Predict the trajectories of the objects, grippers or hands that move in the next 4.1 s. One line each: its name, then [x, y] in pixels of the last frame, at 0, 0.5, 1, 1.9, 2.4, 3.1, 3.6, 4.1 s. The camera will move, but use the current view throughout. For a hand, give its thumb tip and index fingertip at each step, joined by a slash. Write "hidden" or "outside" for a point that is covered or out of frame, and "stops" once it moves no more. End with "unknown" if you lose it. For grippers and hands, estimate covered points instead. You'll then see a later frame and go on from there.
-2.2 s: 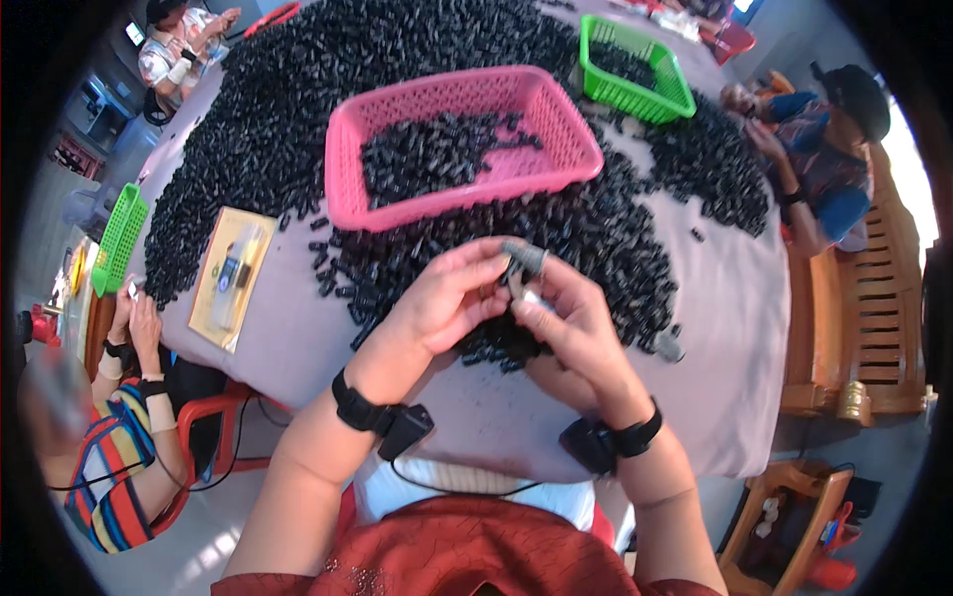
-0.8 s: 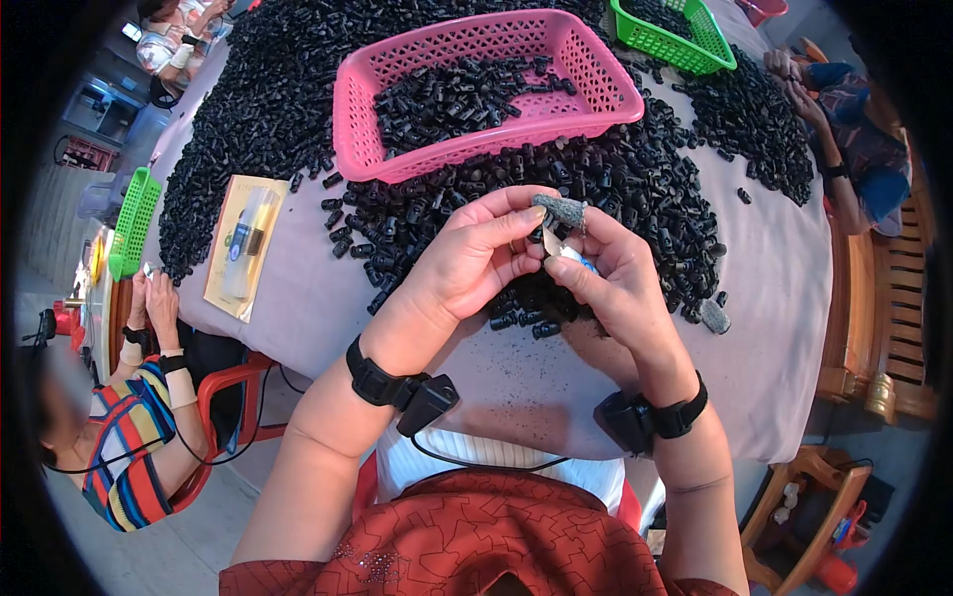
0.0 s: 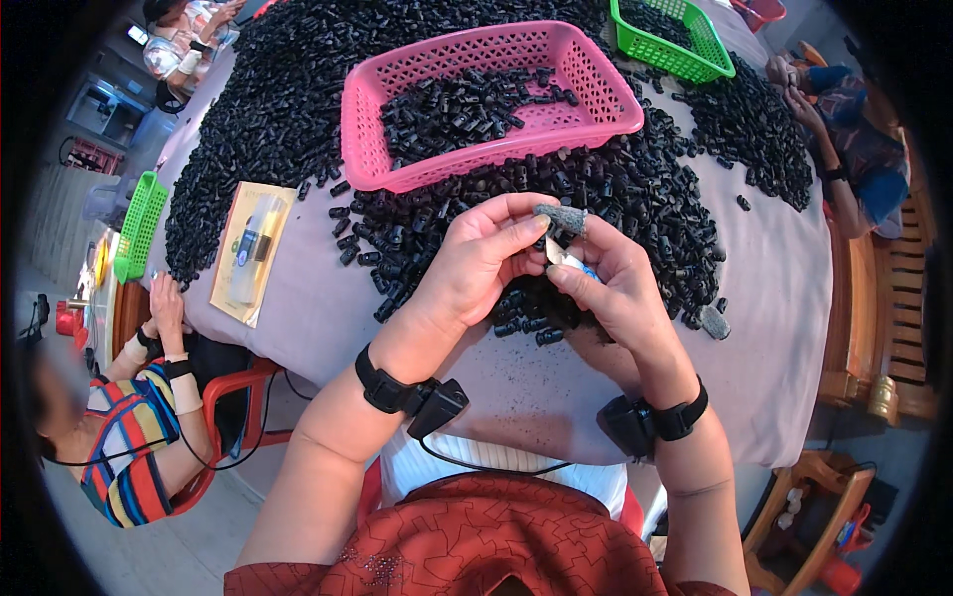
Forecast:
small trimming knife with blue and white handle: [567, 261] [564, 262] [570, 258] [596, 224] [600, 236] [569, 256] [574, 253] [561, 264]
small black plastic part: hidden hidden hidden [541, 333] [543, 292] [543, 231] [539, 234] [539, 238]
left hand: [538, 216]/[550, 202] [535, 218]/[556, 205] [537, 215]/[557, 203] [531, 341]/[531, 321] [557, 295]/[553, 280] [526, 223]/[541, 222] stops
right hand: [556, 270]/[547, 224] [554, 270]/[545, 225] [560, 261]/[547, 226] [584, 232]/[576, 205] [586, 240]/[581, 216] [559, 263]/[556, 212] [562, 262]/[556, 221] [547, 275]/[541, 226]

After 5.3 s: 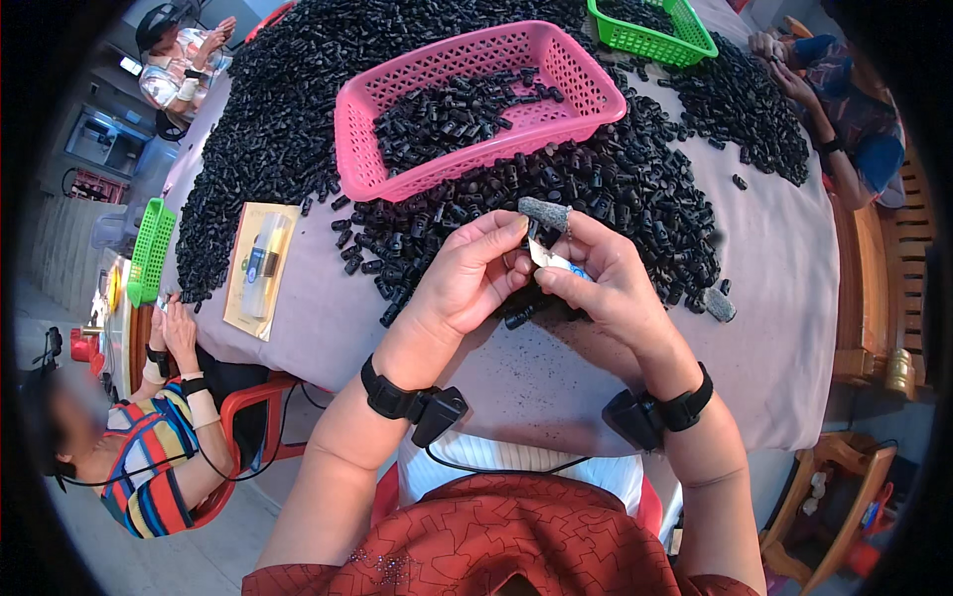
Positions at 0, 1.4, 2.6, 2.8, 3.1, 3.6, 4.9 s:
small trimming knife with blue and white handle: [552, 261] [554, 264] [554, 264] [558, 256] [552, 265] [587, 229] [577, 232]
small black plastic part: [532, 235] [534, 238] [533, 238] [530, 241] [530, 238] [423, 107] hidden
left hand: [515, 219]/[524, 218] [516, 220]/[527, 222] [519, 218]/[529, 221] [519, 225]/[532, 229] [518, 218]/[532, 225] [413, 119]/[421, 106] [512, 216]/[521, 198]
right hand: [544, 271]/[531, 218] [543, 277]/[531, 215] [545, 276]/[531, 223] [548, 272]/[534, 220] [543, 275]/[530, 219] [574, 238]/[565, 210] [565, 240]/[557, 213]

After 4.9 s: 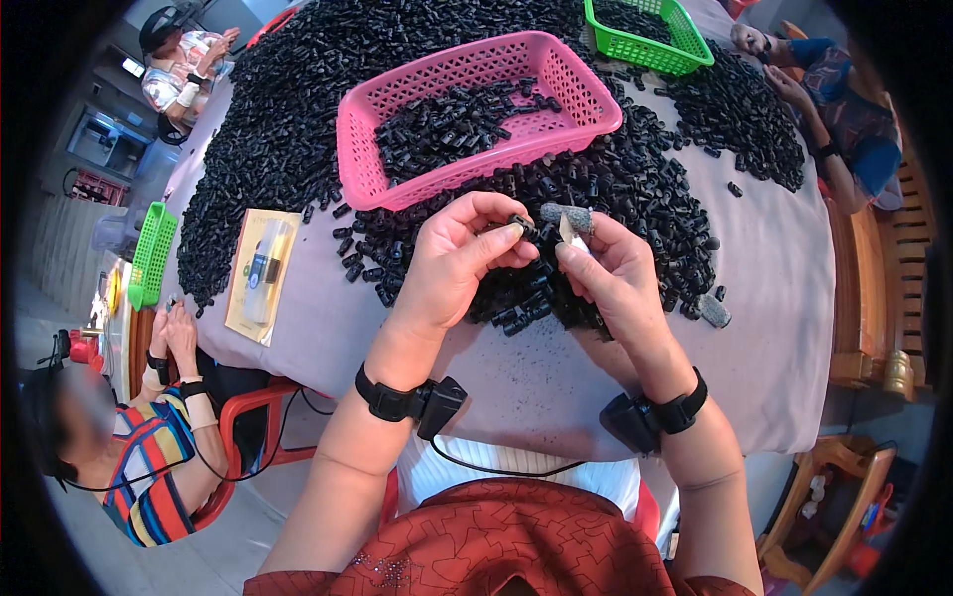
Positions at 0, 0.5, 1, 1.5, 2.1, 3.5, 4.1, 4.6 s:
small trimming knife with blue and white handle: [573, 241] [568, 252] [550, 269] [562, 257] [553, 272] [576, 238] [564, 251] [550, 270]
small black plastic part: [526, 229] [515, 231] [527, 241] [531, 248] [528, 246] [513, 236] [524, 238] [525, 245]
right hand: [561, 249]/[554, 222] [557, 262]/[551, 217] [542, 282]/[532, 235] [548, 273]/[537, 234] [543, 284]/[528, 227] [566, 245]/[558, 229] [553, 258]/[543, 233] [544, 285]/[530, 233]

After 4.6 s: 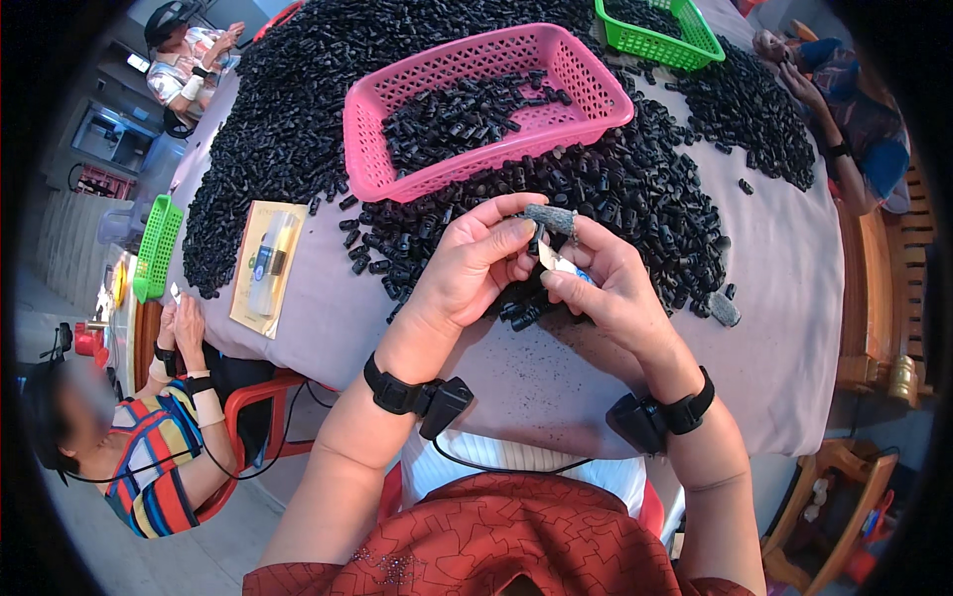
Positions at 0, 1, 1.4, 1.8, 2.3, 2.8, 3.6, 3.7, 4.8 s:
small trimming knife with blue and white handle: [560, 264] [574, 252] [584, 241] [585, 234] [586, 234] [583, 239] [574, 236] [574, 237] [557, 266]
small black plastic part: hidden hidden hidden hidden hidden [551, 246] [534, 229] [534, 230] [535, 237]
left hand: [525, 221]/[539, 199] [525, 225]/[544, 204] [430, 104]/[430, 80] [495, 225]/[502, 210] [500, 232]/[496, 215] [556, 266]/[565, 254] [526, 217]/[542, 209] [524, 216]/[539, 208] [518, 220]/[540, 208]
right hand: [553, 280]/[540, 226] [562, 265]/[546, 236] [566, 250]/[558, 225] [571, 244]/[563, 224] [572, 244]/[564, 226] [569, 251]/[562, 224] [567, 256]/[561, 229] [568, 255]/[562, 229] [552, 281]/[535, 222]

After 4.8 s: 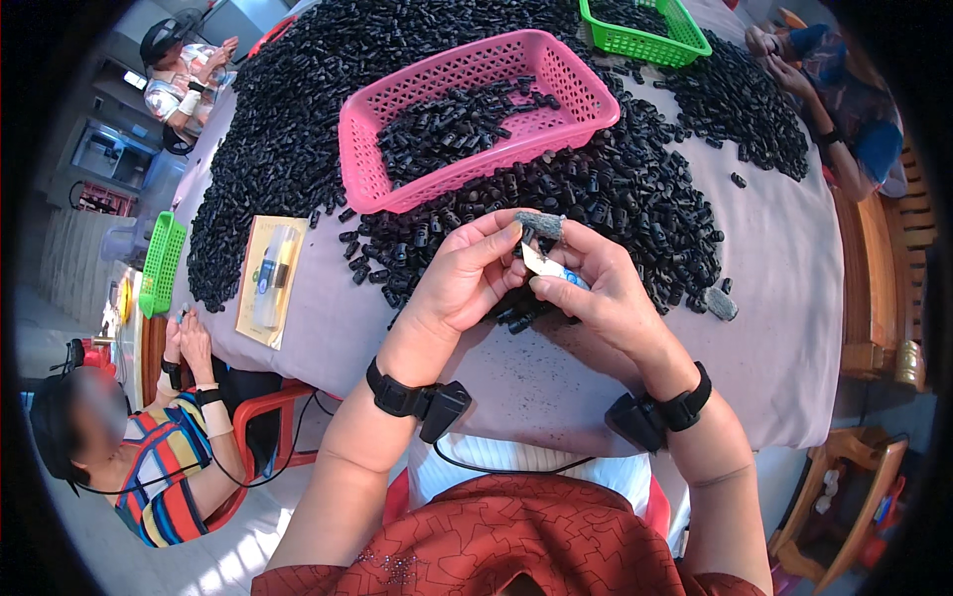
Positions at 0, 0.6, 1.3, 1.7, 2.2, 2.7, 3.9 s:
small trimming knife with blue and white handle: [548, 268] [549, 262] [552, 261] [570, 242] [566, 243] [565, 245] [546, 270]
right hand: [544, 283]/[525, 227] [545, 279]/[530, 225] [546, 278]/[530, 226] [556, 255]/[546, 221] [554, 255]/[546, 221] [555, 255]/[545, 224] [540, 284]/[529, 220]

